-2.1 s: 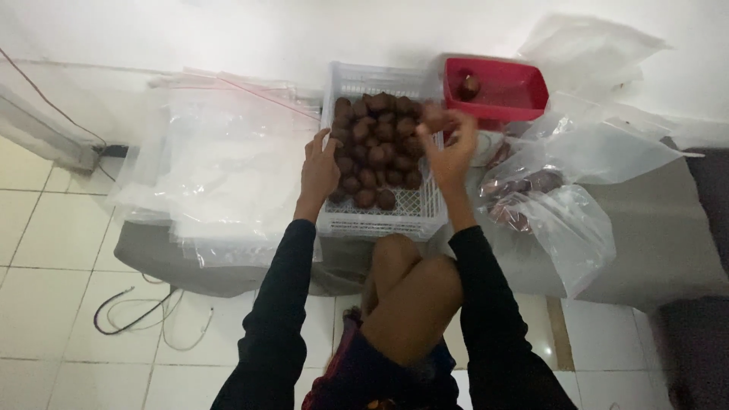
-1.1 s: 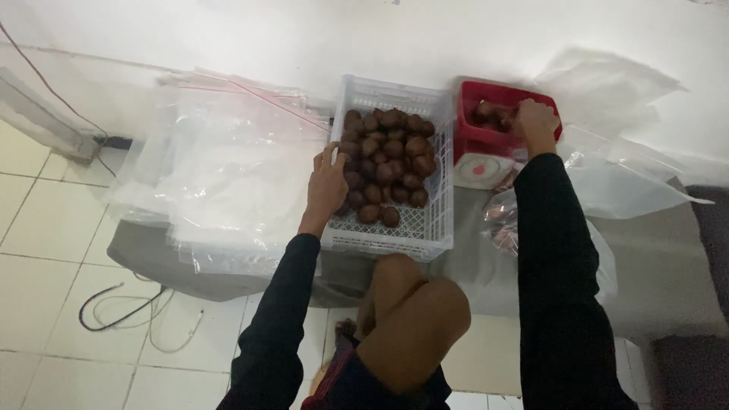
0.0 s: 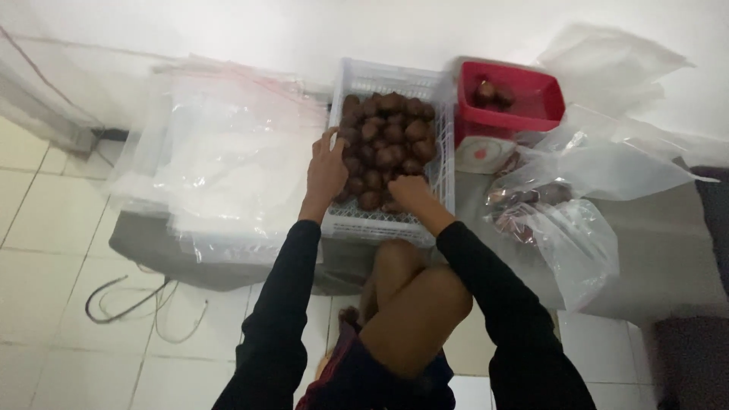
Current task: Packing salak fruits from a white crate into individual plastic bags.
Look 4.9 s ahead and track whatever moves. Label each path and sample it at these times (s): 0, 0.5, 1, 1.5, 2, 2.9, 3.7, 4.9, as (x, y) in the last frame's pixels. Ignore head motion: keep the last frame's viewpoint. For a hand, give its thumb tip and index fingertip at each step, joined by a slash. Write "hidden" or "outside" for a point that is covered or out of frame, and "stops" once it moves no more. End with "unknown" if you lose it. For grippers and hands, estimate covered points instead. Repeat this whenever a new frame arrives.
brown salak fruit: (391, 205) (401, 207) (409, 167) (529, 89) (537, 92) (526, 96) stops
brown salak fruit: (369, 200) (369, 200) (369, 200) (369, 200) (369, 200) (369, 200) (370, 202) (504, 96)
right hand: (391, 203)/(400, 201) (397, 217)/(392, 182) (407, 181)/(419, 154) (501, 94)/(520, 72) (544, 95)/(545, 84) (545, 84)/(545, 72) (382, 208)/(360, 191) (482, 94)/(503, 84)

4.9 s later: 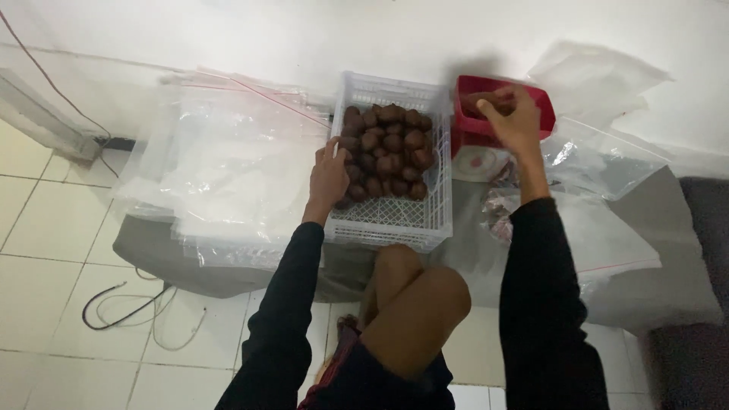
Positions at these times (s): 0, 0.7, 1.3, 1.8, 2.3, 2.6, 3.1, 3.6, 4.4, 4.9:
brown salak fruit: (494, 105) (479, 114) stops
brown salak fruit: hidden hidden hidden hidden hidden hidden hidden (391, 150) (514, 102) (510, 111)
right hand: (473, 103)/(493, 94) (476, 120)/(489, 109) (399, 137)/(404, 135) (366, 182)/(364, 171) (380, 166)/(382, 156) (384, 162)/(391, 150) (380, 174)/(382, 152) (383, 168)/(379, 152) (494, 94)/(515, 96) (497, 114)/(527, 107)

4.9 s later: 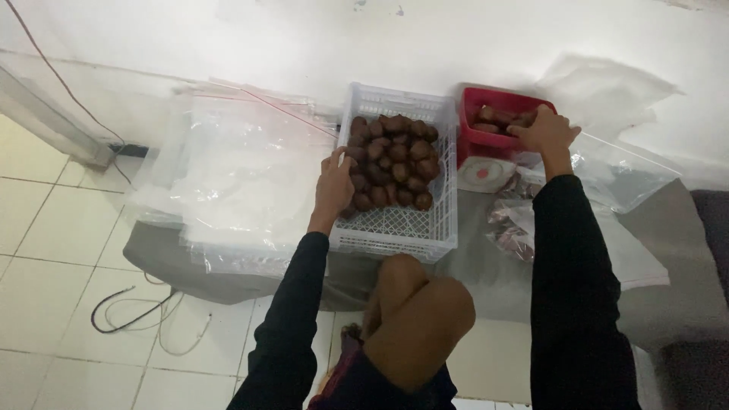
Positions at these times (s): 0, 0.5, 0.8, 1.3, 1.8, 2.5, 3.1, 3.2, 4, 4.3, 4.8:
brown salak fruit: hidden hidden hidden (372, 175) (360, 183) (493, 120) (540, 135) (538, 136) (533, 133) stops
right hand: (505, 129)/(536, 122) (501, 129)/(515, 128) (512, 105)/(529, 106) (364, 186)/(373, 172) (353, 191)/(358, 173) (475, 114)/(482, 118) (530, 133)/(549, 120) (523, 136)/(546, 120) (529, 137)/(538, 117) (531, 127)/(543, 128) (530, 121)/(547, 137)

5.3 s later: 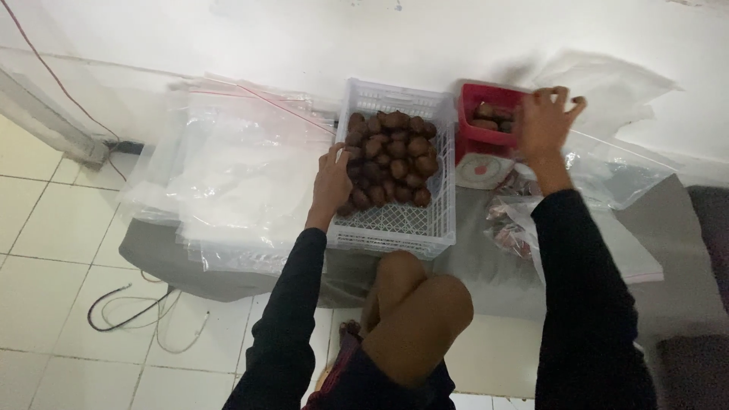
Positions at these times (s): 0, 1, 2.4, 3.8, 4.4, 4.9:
left hand: (341, 177)/(348, 158) (340, 177)/(349, 157) (340, 176)/(350, 157) (320, 151)/(322, 137) (289, 194)/(266, 180) (275, 195)/(267, 176)
right hand: (523, 110)/(525, 109) (525, 94)/(531, 114) (513, 102)/(521, 127) (410, 184)/(421, 184) stops

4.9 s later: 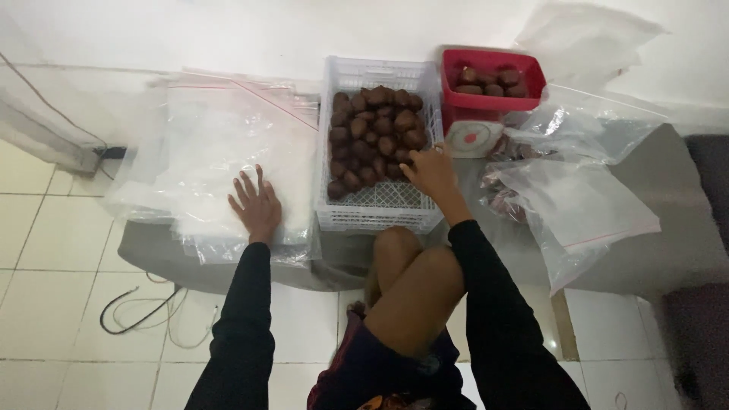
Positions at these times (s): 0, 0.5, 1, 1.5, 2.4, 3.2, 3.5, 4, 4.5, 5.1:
clear zip bag with red seal: (253, 156) (249, 159) (228, 133) (255, 84) (339, 133) (348, 123) (341, 123) (336, 133) (347, 139) (341, 134)
left hand: (268, 185)/(257, 167) (255, 180)/(253, 177) (219, 149)/(223, 156) (242, 103)/(260, 103) (327, 148)/(325, 150) (365, 193)/(358, 162) (360, 200)/(353, 179) (290, 194)/(296, 182) (288, 206)/(282, 201) (285, 209)/(281, 205)
right hand: (403, 165)/(412, 162) (403, 168)/(413, 164) (405, 165)/(416, 165) (405, 165)/(415, 160) (403, 140)/(409, 135) (405, 157)/(408, 158) (396, 161)/(400, 160) (407, 163)/(409, 164) (415, 171)/(419, 164) (406, 151)/(404, 141)

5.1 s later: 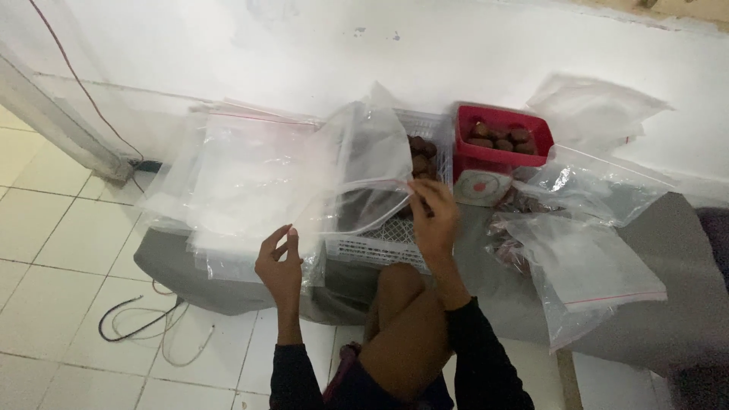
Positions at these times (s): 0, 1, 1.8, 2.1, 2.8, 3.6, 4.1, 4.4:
clear zip bag with red seal: (353, 169) (359, 181) (360, 198) (363, 203) (361, 207) (350, 212) (355, 201) (359, 193)
left hand: (293, 232)/(290, 228) (310, 228)/(314, 224) (287, 231)/(297, 231) (285, 232)/(294, 235) (282, 242)/(279, 256) (285, 240)/(289, 245) (298, 246)/(297, 231) (315, 255)/(291, 219)
right hand: (411, 191)/(410, 181) (411, 207)/(410, 204) (415, 208)/(411, 208) (416, 211)/(413, 213) (417, 224)/(422, 226) (397, 226)/(397, 216) (407, 212)/(399, 220) (414, 213)/(412, 198)

